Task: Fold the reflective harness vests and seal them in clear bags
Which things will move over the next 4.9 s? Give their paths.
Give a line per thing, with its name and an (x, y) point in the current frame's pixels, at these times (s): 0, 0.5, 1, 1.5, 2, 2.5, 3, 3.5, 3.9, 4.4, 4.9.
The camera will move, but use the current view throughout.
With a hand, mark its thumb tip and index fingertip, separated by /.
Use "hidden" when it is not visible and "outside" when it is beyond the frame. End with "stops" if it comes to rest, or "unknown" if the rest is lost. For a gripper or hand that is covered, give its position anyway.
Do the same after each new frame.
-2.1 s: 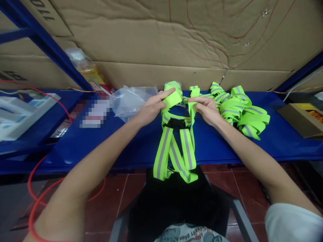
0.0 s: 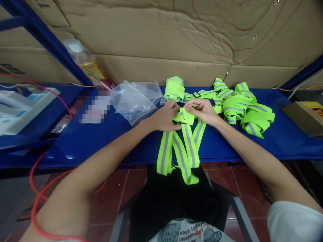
left hand: (179, 125)/(181, 115) (181, 121)/(180, 112) (181, 124)/(180, 109) (174, 118)/(172, 110) (171, 121)/(168, 115) (172, 120)/(170, 110) (177, 118)/(172, 101) (177, 112)/(180, 103) (176, 110)/(182, 102) (178, 118)/(181, 107) (176, 112)/(179, 110)
right hand: (184, 110)/(184, 108) (189, 101)/(187, 98) (181, 108)/(180, 108) (180, 122)/(179, 106) (182, 120)/(180, 114) (183, 121)/(187, 115) (185, 113)/(185, 102) (187, 115)/(187, 108) (186, 114)/(191, 110) (188, 122)/(194, 113) (189, 115)/(191, 110)

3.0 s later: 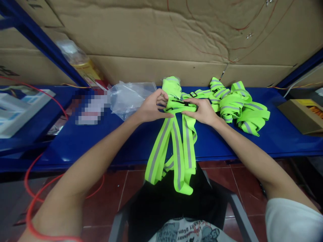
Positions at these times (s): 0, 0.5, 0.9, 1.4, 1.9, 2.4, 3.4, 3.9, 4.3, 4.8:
neon reflective harness vest: (176, 136) (176, 137) (177, 137) (182, 135) (179, 135) (178, 135) (175, 133) (174, 132) (173, 131) (173, 126)
left hand: (174, 118)/(168, 101) (173, 112)/(177, 103) (173, 110)/(178, 101) (175, 118)/(178, 107) (173, 112)/(176, 110) (171, 117)/(176, 113) (171, 115)/(170, 106) (172, 116)/(168, 110) (173, 116)/(170, 106) (173, 115)/(171, 103)
right hand: (182, 112)/(182, 101) (184, 115)/(184, 108) (183, 114)/(188, 109) (185, 122)/(191, 113) (186, 114)/(188, 110) (186, 115)/(184, 105) (183, 119)/(188, 108) (186, 113)/(187, 107) (185, 121)/(185, 114) (183, 120)/(184, 111)

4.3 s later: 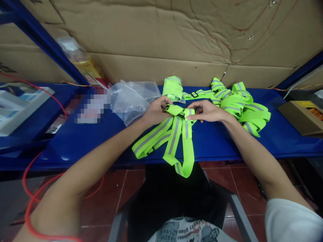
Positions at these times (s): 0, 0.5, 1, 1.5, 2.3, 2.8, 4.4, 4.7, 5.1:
neon reflective harness vest: (174, 130) (174, 125) (175, 121) (174, 119) (173, 118) (175, 116) (180, 115) (181, 111) (181, 107)
left hand: (174, 116)/(172, 106) (174, 115)/(172, 103) (173, 112)/(169, 100) (174, 114)/(169, 102) (169, 113)/(168, 100) (176, 110)/(175, 103) (175, 116)/(172, 106) (173, 112)/(172, 99) (174, 110)/(171, 96)
right hand: (187, 121)/(186, 114) (184, 120)/(185, 111) (184, 115)/(185, 102) (183, 115)/(185, 102) (179, 120)/(183, 109) (184, 115)/(181, 110) (186, 121)/(188, 103) (185, 119)/(189, 108) (185, 116)/(186, 100)

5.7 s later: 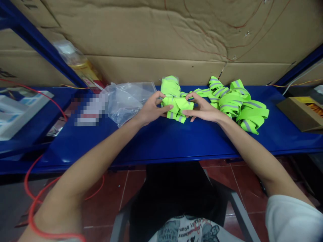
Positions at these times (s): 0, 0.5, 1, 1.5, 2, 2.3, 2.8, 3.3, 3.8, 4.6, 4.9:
neon reflective harness vest: (177, 107) (178, 107) (178, 107) (179, 105) (178, 98) (178, 97) (184, 98) (188, 94) (191, 91) (186, 97) (188, 98)
clear zip bag: (127, 104) (127, 104) (127, 104) (127, 104) (127, 104) (127, 104) (127, 104) (132, 100) (160, 86) (162, 86) (162, 87)
left hand: (176, 107)/(166, 101) (176, 109)/(165, 105) (174, 116)/(168, 97) (178, 114)/(171, 97) (179, 106)/(168, 95) (179, 104)/(166, 97) (176, 115)/(168, 98) (141, 104)/(132, 100) (156, 92)/(158, 90) (167, 103)/(169, 86) (169, 103)/(172, 100)
right hand: (182, 116)/(186, 102) (180, 116)/(182, 95) (182, 121)/(182, 108) (183, 117)/(185, 98) (184, 103)/(185, 96) (185, 97)/(184, 96) (180, 104)/(185, 91) (182, 98)/(192, 87) (188, 96)/(190, 84) (182, 99)/(190, 91) (182, 99)/(191, 90)

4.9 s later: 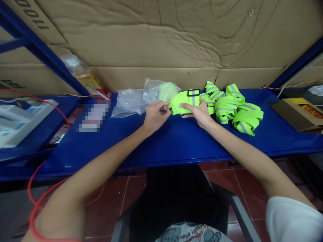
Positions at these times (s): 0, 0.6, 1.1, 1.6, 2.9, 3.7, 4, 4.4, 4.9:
neon reflective harness vest: (185, 102) (184, 100) (184, 101) (177, 106) (158, 111) (159, 102) (177, 101) (176, 102) (174, 99)
clear zip bag: (159, 93) (152, 98) (151, 106) (148, 106) (153, 110) (157, 101) (175, 101) (175, 101) (173, 100)
left hand: (167, 108)/(170, 105) (172, 108)/(172, 110) (184, 119)/(173, 104) (180, 114)/(173, 94) (174, 113)/(185, 100) (181, 117)/(200, 114) (183, 121)/(178, 95) (179, 117)/(180, 100) (171, 107)/(171, 98)
right hand: (179, 104)/(188, 95) (179, 102)/(187, 93) (179, 104)/(186, 95) (172, 112)/(180, 103) (169, 119)/(171, 120) (175, 116)/(173, 111) (184, 109)/(173, 99) (181, 113)/(172, 99) (180, 108)/(182, 91)

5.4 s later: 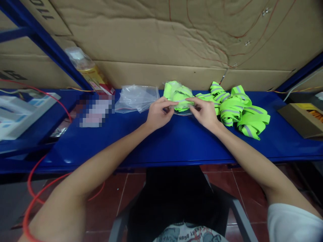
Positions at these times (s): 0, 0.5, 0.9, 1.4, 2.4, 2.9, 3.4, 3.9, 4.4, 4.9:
neon reflective harness vest: (181, 99) (180, 98) (180, 97) (183, 99) (183, 100) (177, 95) (173, 95) stops
clear zip bag: (181, 99) (180, 100) (180, 98) (183, 101) (182, 101) (176, 97) (172, 96) (175, 96) stops
left hand: (172, 107)/(179, 104) (172, 108)/(174, 112) (174, 109)/(180, 109) (175, 115)/(182, 111) (175, 111)/(174, 113) (176, 115)/(176, 119) (167, 110)/(169, 110) (173, 110)/(179, 105) (171, 107)/(177, 104) (171, 107)/(177, 103)
right hand: (190, 107)/(185, 100) (188, 110)/(185, 99) (193, 106)/(191, 104) (194, 107)/(194, 104) (184, 118)/(182, 107) (190, 108)/(178, 98) (189, 105)/(183, 100) (190, 107)/(184, 105) (189, 108)/(186, 105) (188, 108)/(185, 108)

